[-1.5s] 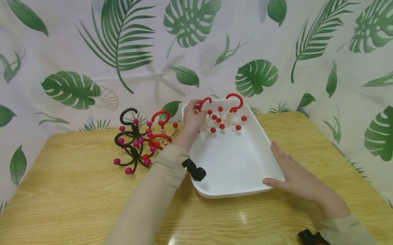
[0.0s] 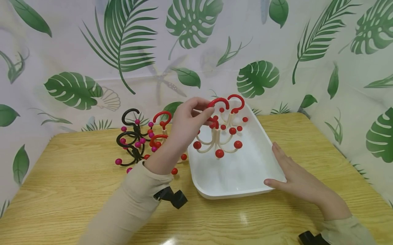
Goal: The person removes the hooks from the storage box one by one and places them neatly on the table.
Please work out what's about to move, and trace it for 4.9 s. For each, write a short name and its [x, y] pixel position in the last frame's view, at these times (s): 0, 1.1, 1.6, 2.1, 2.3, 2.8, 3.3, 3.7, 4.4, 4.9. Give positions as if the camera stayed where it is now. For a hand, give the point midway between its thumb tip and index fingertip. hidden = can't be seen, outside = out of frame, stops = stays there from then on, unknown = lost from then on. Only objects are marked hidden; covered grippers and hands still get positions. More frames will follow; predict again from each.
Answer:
red and cream multi-prong hook: [217, 131] [148, 168] [133, 173] [126, 177] stops
left hand: [218, 108] [148, 146] [134, 152] [128, 156] [128, 158] [129, 159] [126, 161] [128, 157] [145, 138] [187, 133]

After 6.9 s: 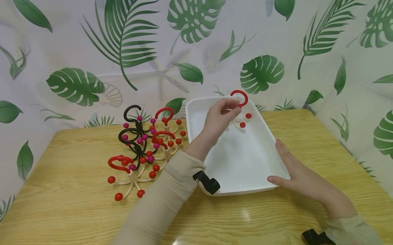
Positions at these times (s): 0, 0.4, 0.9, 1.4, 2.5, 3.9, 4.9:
red and cream multi-prong hook: [236, 112] [236, 112] [236, 112] [236, 112] [245, 118] [212, 167] [164, 171]
left hand: [243, 108] [251, 104] [250, 105] [253, 107] [256, 106] [224, 148] [172, 154]

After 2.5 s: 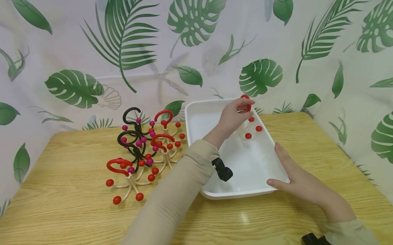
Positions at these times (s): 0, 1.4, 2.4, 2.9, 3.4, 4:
red and cream multi-prong hook: [244, 120] [211, 169] [163, 173] [164, 174] stops
left hand: [255, 109] [223, 151] [171, 157] [173, 158] [172, 157] [169, 161]

